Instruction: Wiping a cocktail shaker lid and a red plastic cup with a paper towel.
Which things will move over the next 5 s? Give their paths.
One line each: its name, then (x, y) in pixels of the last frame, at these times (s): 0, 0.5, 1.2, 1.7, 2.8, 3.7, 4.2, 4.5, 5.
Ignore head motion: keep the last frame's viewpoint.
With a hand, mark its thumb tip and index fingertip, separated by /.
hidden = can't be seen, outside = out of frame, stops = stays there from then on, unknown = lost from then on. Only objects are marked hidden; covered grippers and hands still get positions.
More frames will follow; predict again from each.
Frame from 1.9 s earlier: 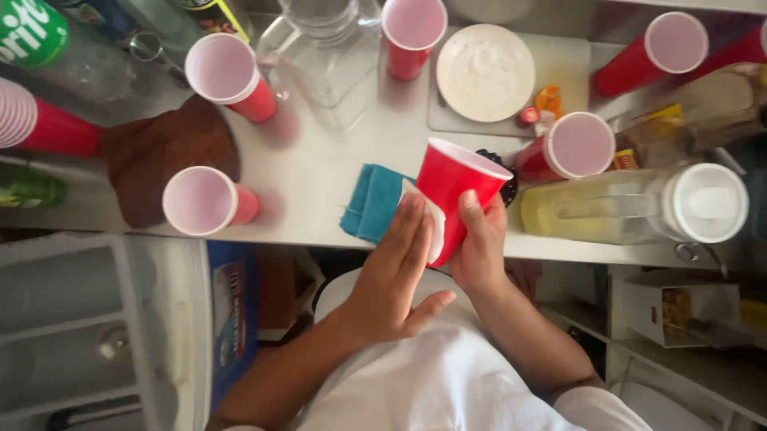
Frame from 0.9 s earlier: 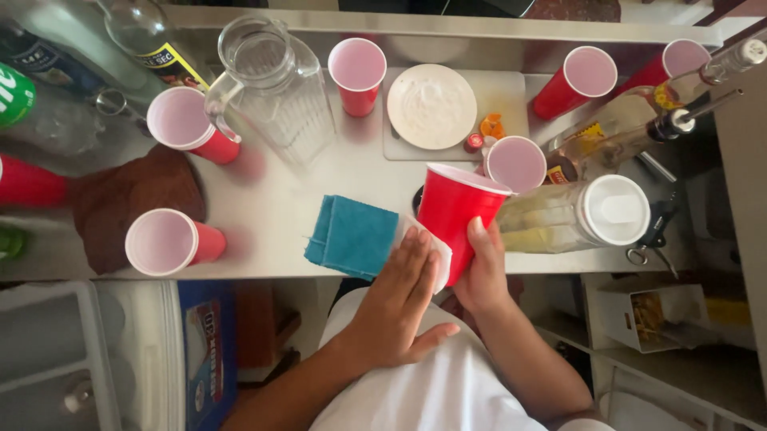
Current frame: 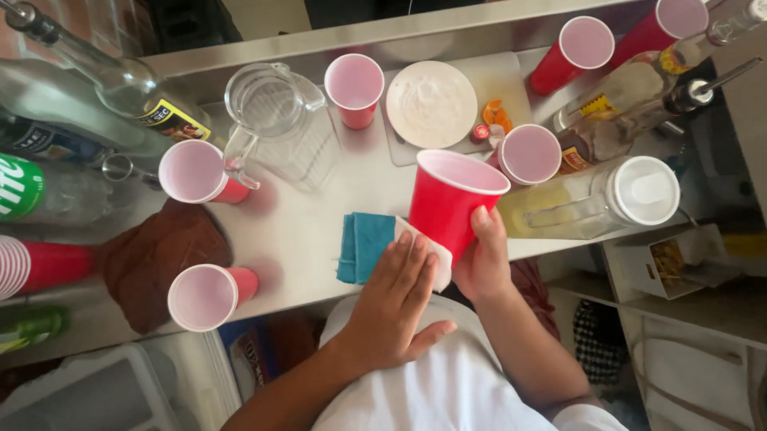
white paper towel: (433, 251) (460, 230) (468, 214) (454, 209) (424, 205) (435, 228) (425, 235) (419, 220) (409, 248)
red plastic cup: (451, 206) (469, 217) (473, 189) (468, 203) (441, 202) (453, 190) (451, 201) (441, 206) (439, 216)
left hand: (453, 327)/(429, 254) (486, 303)/(454, 226) (488, 278)/(473, 214) (483, 268)/(454, 204) (458, 250)/(421, 199) (453, 261)/(435, 233) (460, 264)/(429, 234) (441, 267)/(419, 223) (449, 275)/(410, 245)
right hand: (484, 210)/(455, 181) (490, 215)/(467, 183) (508, 182)/(470, 171) (514, 190)/(478, 172) (479, 194)/(443, 180) (490, 197)/(459, 175) (469, 218)/(446, 185) (465, 215)/(432, 191) (491, 197)/(445, 189)

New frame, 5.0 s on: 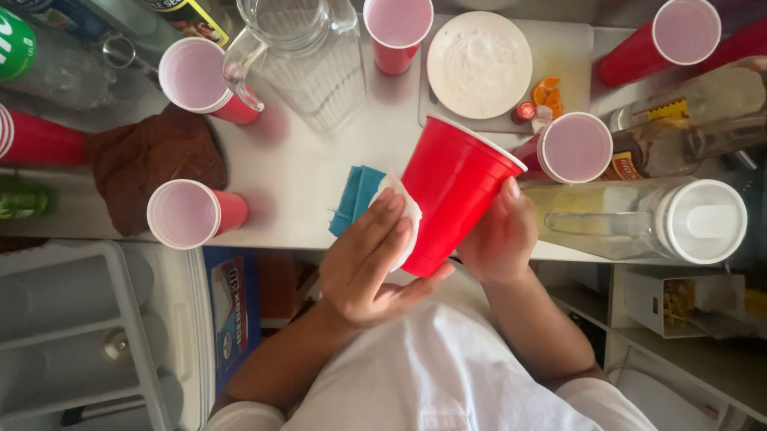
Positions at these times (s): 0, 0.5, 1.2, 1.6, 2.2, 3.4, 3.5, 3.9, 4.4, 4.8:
white paper towel: (406, 215) (434, 188) (433, 188) (426, 203) (377, 183) (403, 153) (411, 159) (419, 164) (425, 185) (435, 209)
red plastic cup: (451, 189) (463, 201) (461, 206) (449, 187) (421, 171) (455, 181) (460, 180) (468, 183) (482, 181) (486, 189)
left hand: (443, 257)/(408, 212) (458, 272)/(431, 188) (462, 278)/(445, 200) (447, 258)/(426, 208) (388, 222)/(364, 171) (407, 186)/(407, 127) (405, 187)/(412, 136) (409, 194)/(419, 130) (431, 220)/(432, 148) (425, 235)/(436, 178)
right hand: (517, 182)/(466, 160) (489, 191)/(473, 144) (502, 191)/(480, 159) (488, 173)/(488, 166) (466, 168)/(445, 178) (477, 196)/(471, 161) (480, 194)/(476, 161) (488, 192)/(486, 160) (504, 192)/(504, 162) (503, 202)/(504, 168)

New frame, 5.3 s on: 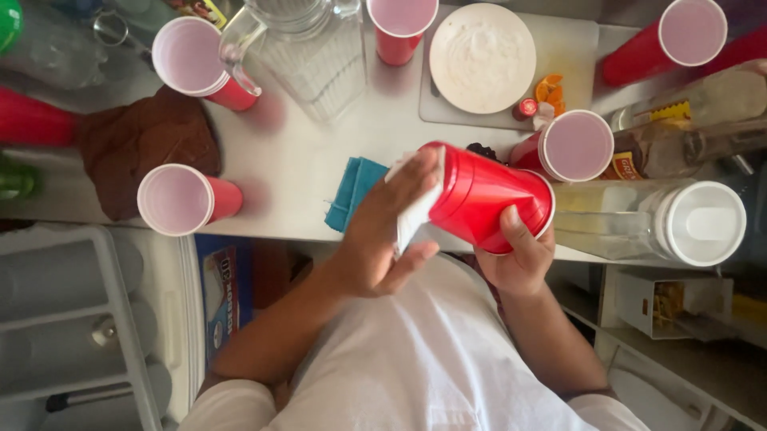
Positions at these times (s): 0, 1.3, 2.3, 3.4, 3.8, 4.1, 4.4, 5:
white paper towel: (418, 208) (325, 336) (64, 320) outside outside outside outside outside
red plastic cup: (485, 199) (385, 306) (52, 272) outside outside outside outside outside
left hand: (436, 243)/(436, 177) (361, 342)/(323, 309) (75, 303)/(51, 286) outside outside outside outside outside
right hand: (512, 211)/(508, 175) (429, 283)/(411, 242) (191, 254)/(196, 251) outside outside outside outside outside

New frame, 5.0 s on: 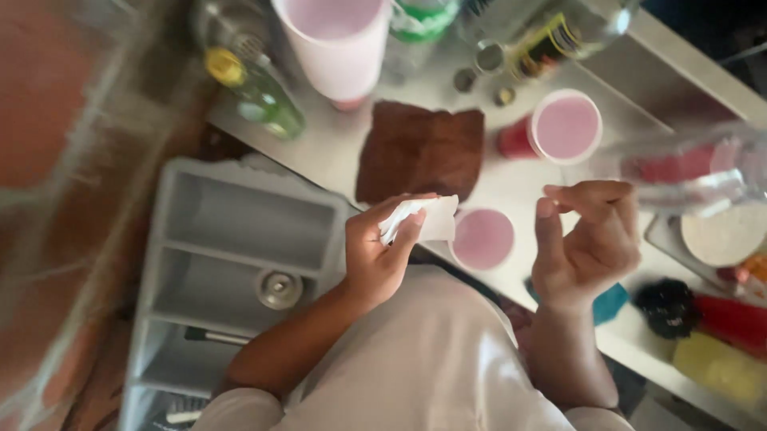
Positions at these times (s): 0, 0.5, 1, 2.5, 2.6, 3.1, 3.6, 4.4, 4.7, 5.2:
white paper towel: (423, 219) (463, 243) (486, 248) (642, 291) (637, 285) (638, 298) (688, 355) outside outside outside
red plastic cup: (482, 237) (482, 237) (540, 248) (613, 241) (607, 227) (600, 221) (653, 274) (708, 299) (723, 318) (719, 326)
red plastic cup: hidden hidden hidden (621, 267) (608, 255) (577, 229) (550, 207) stops
left hand: (420, 214)/(431, 199) (462, 238)/(466, 225) (480, 247)/(478, 229) (635, 296)/(666, 288) (632, 283)/(665, 272) (645, 288)/(665, 275) (695, 338)/(723, 328) outside outside outside
right hand: (539, 199)/(547, 193) (514, 273)/(560, 220) (538, 294)/(588, 233) (614, 303)/(652, 234) (596, 288)/(641, 224) (564, 246)/(608, 199) (622, 319)/(737, 259) outside/(742, 295) outside outside/(763, 342)

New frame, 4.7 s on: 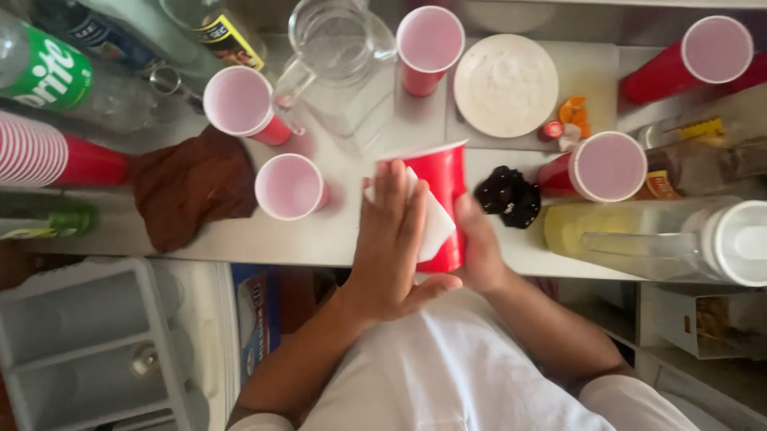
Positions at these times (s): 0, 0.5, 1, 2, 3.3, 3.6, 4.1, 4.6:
white paper towel: (427, 220) (510, 240) (513, 241) (483, 201) (516, 183) (509, 191) (494, 192) (501, 214)
red plastic cup: (434, 201) (483, 201) (513, 201) (516, 179) (518, 192) (504, 197) (499, 210) (503, 193)
left hand: (462, 282)/(424, 185) (540, 304)/(518, 211) (544, 315)/(534, 228) (484, 243)/(491, 176) (526, 267)/(536, 176) (515, 270)/(521, 185) (507, 282)/(520, 193) (507, 303)/(528, 225)
right hand: (471, 195)/(422, 180) (526, 210)/(481, 202) (557, 210)/(499, 196) (549, 199)/(520, 167) (567, 173)/(511, 154) (553, 175)/(507, 161) (537, 179)/(496, 166) (551, 167)/(503, 163)

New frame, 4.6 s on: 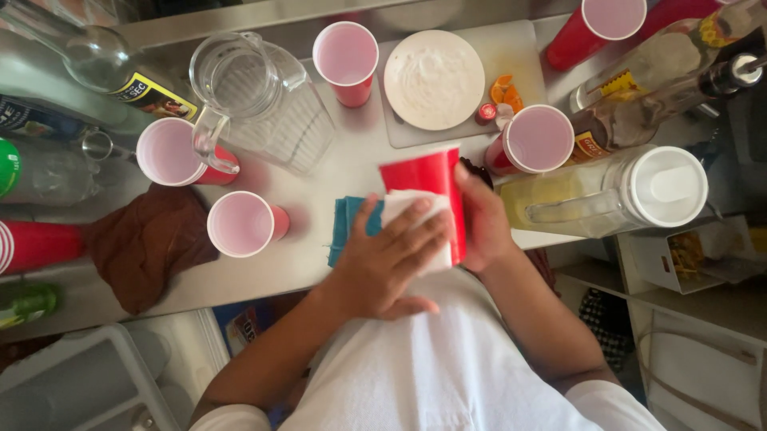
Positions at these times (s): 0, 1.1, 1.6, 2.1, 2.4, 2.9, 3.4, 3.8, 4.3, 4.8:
white paper towel: (419, 225) (393, 189) (416, 217) (412, 215) (407, 212) (388, 196) (412, 218) (426, 232) (397, 204) (405, 212)
red plastic cup: (428, 199) (419, 206) (433, 195) (429, 202) (425, 220) (423, 215) (422, 213) (417, 201) (421, 224) (412, 207)
left hand: (442, 309)/(446, 231) (427, 278)/(406, 178) (447, 311)/(442, 220) (446, 306)/(442, 217) (437, 289)/(431, 202) (420, 285)/(408, 184) (430, 312)/(438, 216) (448, 321)/(458, 239) (431, 287)/(426, 195) (442, 303)/(439, 212)
right hand: (465, 166)/(422, 170) (451, 176)/(423, 153) (462, 165)/(425, 171) (459, 170)/(424, 146) (443, 180)/(425, 152) (452, 183)/(412, 175) (449, 181)/(409, 179) (450, 176)/(419, 171) (445, 174)/(405, 153) (442, 177)/(399, 180)

